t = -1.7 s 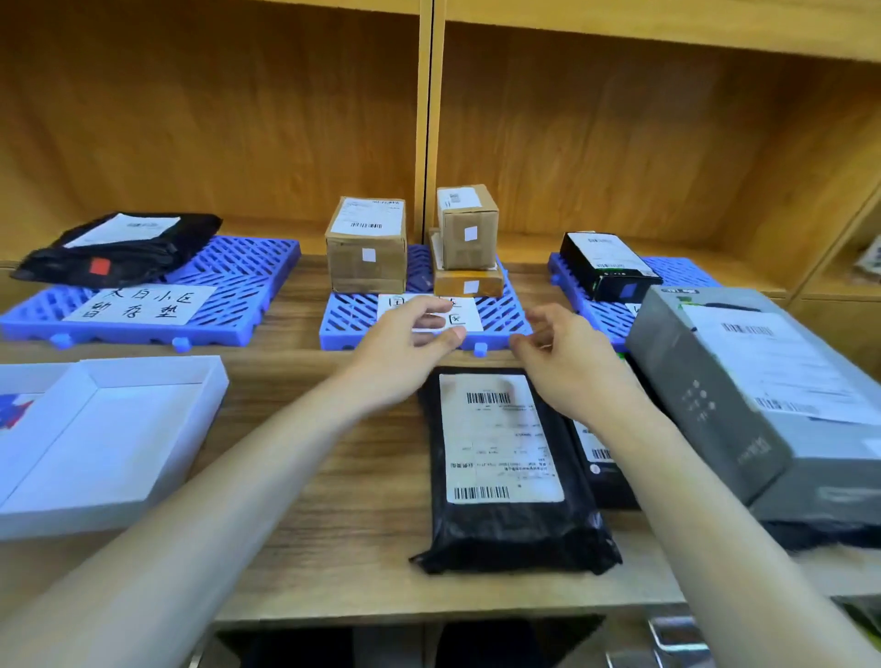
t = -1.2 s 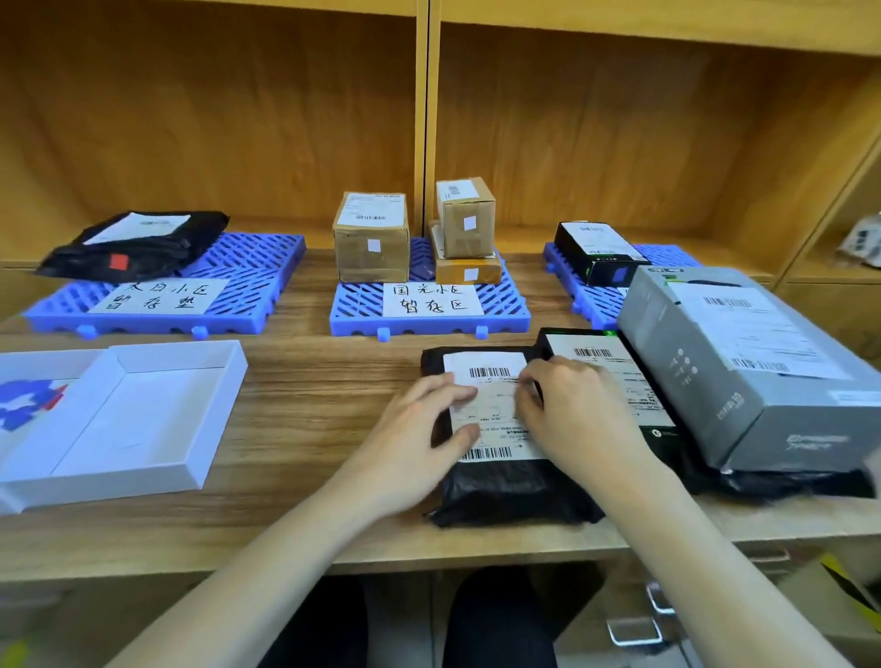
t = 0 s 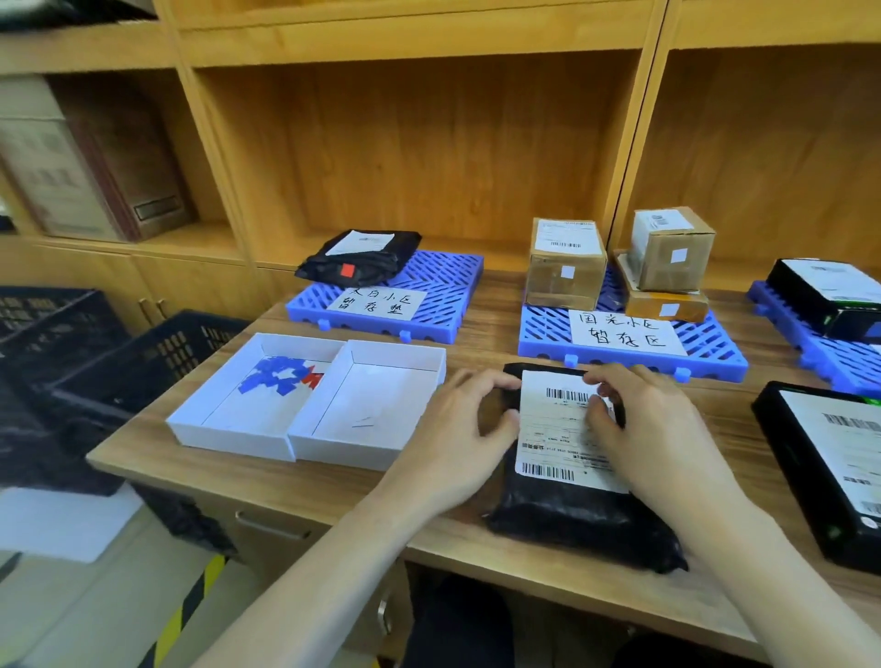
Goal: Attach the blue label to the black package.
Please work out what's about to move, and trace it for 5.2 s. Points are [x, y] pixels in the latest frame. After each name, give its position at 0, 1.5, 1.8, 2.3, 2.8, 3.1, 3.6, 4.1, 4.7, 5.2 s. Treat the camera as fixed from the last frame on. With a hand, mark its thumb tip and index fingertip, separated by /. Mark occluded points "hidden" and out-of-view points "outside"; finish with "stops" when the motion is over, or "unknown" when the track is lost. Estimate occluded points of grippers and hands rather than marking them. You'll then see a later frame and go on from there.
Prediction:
small blue label: hidden [285, 365] [282, 362] [322, 354] [360, 370] [371, 364] [380, 364] [373, 375] [378, 370] [379, 369]
left hand: [510, 406]/[517, 380] [240, 365]/[260, 350] [243, 363]/[260, 347] [310, 352]/[313, 352] [348, 366]/[354, 365] [359, 364]/[367, 359] [367, 367]/[377, 368] [361, 384]/[371, 382] [369, 378]/[377, 379] [369, 378]/[376, 378]
right hand: [588, 403]/[581, 381] [301, 361]/[300, 354] [293, 363]/[297, 348] [310, 363]/[321, 352] [368, 369]/[366, 367] [375, 362]/[373, 363] [386, 361]/[384, 364] [377, 370]/[375, 369] [386, 365]/[386, 361] [380, 380]/[380, 378]

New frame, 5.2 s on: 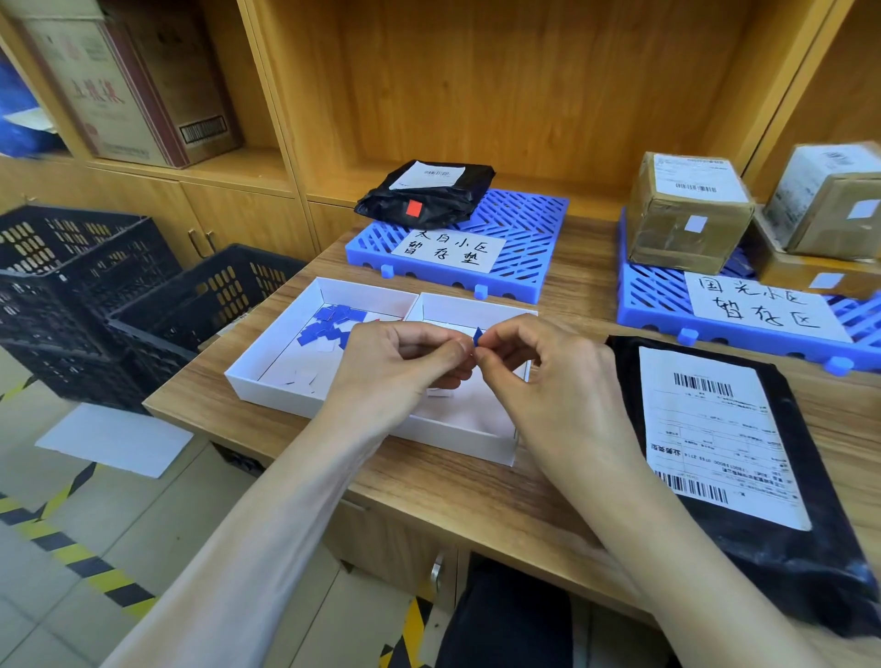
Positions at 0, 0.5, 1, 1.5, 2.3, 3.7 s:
black plastic mailer package: [725, 453] [725, 453] [725, 453] [725, 453] [725, 453] [701, 442]
small blue label: [478, 337] hidden hidden hidden [616, 422] [737, 577]
left hand: [462, 346]/[472, 347] [466, 350]/[473, 350] [451, 352]/[457, 354] [481, 377]/[479, 363] [606, 421]/[616, 417] [719, 563]/[736, 510]
right hand: [480, 351]/[480, 350] [486, 348]/[482, 353] [513, 354]/[516, 359] [537, 366]/[534, 376] [643, 417]/[642, 421] [756, 578]/[759, 570]

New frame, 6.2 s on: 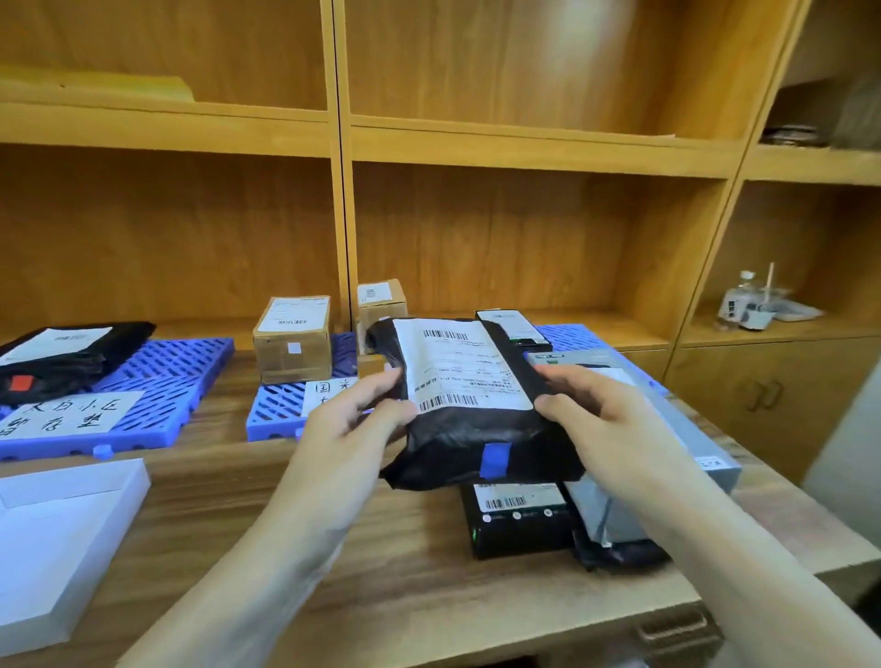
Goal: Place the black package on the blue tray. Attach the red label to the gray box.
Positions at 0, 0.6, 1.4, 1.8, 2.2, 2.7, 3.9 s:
black plastic mailer package: [465, 393] [681, 317] [607, 325] [592, 334] [584, 332] stops
small blue label: [494, 460] [722, 345] [618, 335] [604, 346] stops
gray box with shipping label: [647, 448] [647, 448] [647, 448] [647, 448] [647, 448] [647, 448] [571, 412]
left hand: [440, 388]/[448, 358] [636, 306]/[645, 299] [588, 304]/[590, 309] [584, 315]/[578, 317] [583, 297]/[572, 302] [611, 279]/[600, 289] [511, 375]/[534, 380]
right hand: [554, 394]/[531, 377] [748, 309]/[730, 298] [633, 323]/[620, 314] [619, 332]/[610, 324] [643, 318]/[636, 313] [685, 319]/[669, 317] [629, 379]/[619, 387]

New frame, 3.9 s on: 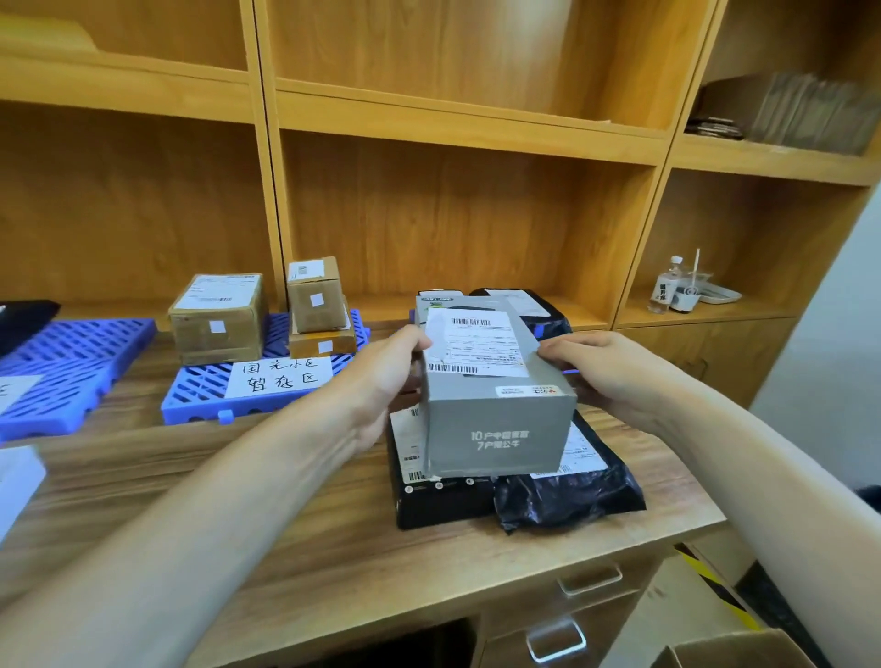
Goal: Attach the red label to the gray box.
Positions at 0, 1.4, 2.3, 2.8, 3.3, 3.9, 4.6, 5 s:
gray box with shipping label: [489, 383] [208, 499] stops
left hand: [427, 347]/[449, 351] [11, 492]/[59, 469] outside outside outside outside outside outside
right hand: [541, 349]/[531, 357] [212, 458]/[227, 439] outside outside outside outside outside outside

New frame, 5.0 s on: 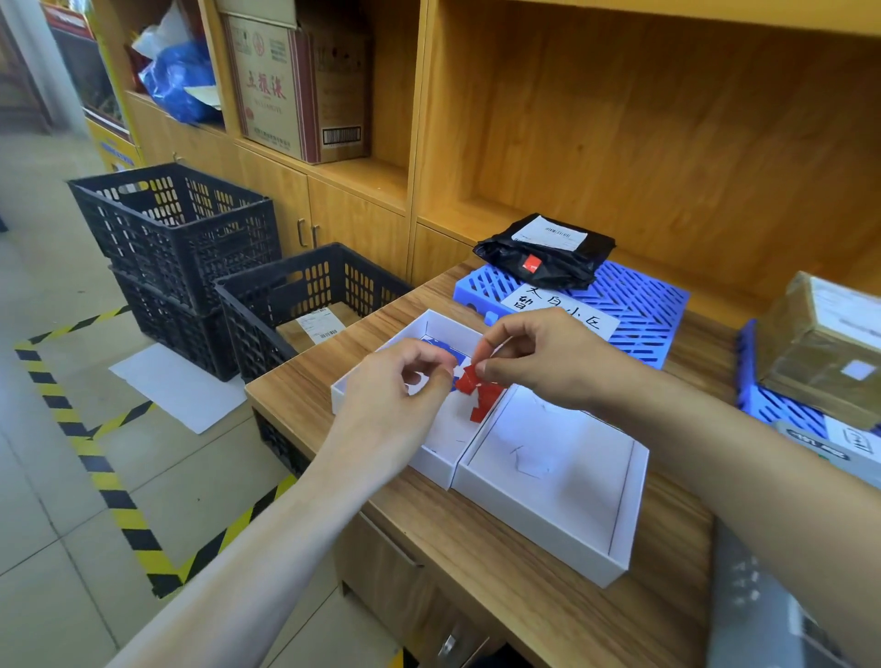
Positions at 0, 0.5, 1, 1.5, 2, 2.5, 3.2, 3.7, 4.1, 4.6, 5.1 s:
small red label: [469, 379] [546, 387] [600, 400] [609, 420] [609, 420] [607, 418] hidden hidden [700, 441] [817, 521] outside
left hand: [447, 363]/[463, 364] [532, 381]/[541, 389] [590, 400]/[604, 407] [592, 427]/[605, 428] [588, 426]/[604, 432] [599, 416]/[608, 424] [570, 436]/[579, 442] [652, 460]/[661, 414] [681, 452]/[693, 441] [797, 520]/[810, 519] outside
right hand: [478, 368]/[477, 365] [550, 384]/[551, 383] [599, 397]/[597, 395] [611, 415]/[614, 418] [609, 412]/[611, 418] [611, 412]/[623, 420] [653, 405]/[660, 425] [660, 418]/[667, 449] [706, 427]/[711, 435] [826, 523]/[835, 518] outside

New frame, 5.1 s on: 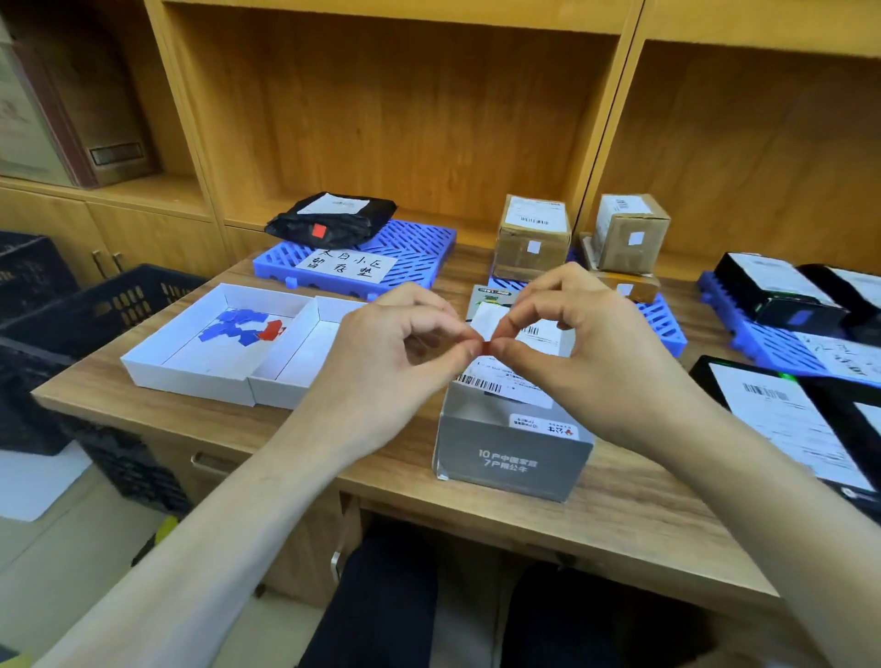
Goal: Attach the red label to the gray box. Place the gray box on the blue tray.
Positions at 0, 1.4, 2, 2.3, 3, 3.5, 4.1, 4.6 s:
gray box with shipping label: [512, 397] [512, 397] [512, 397] [518, 383] [504, 336] [428, 250] [407, 229] [405, 218]
small red label: [486, 347] [504, 460] [506, 457] [509, 458] [496, 404] [421, 291] [396, 251] [393, 238]
left hand: [475, 352]/[482, 347] [496, 456]/[510, 414] [494, 463]/[513, 413] [492, 434]/[504, 384] [440, 346]/[448, 309] [368, 252]/[376, 233] [368, 219]/[367, 212] [365, 208]/[376, 198]
right hand: [492, 349]/[500, 352] [510, 465]/[527, 464] [514, 468]/[543, 452] [544, 445]/[576, 411] [568, 350]/[556, 333] [483, 247]/[474, 237] [436, 218]/[442, 218] [427, 209]/[435, 212]

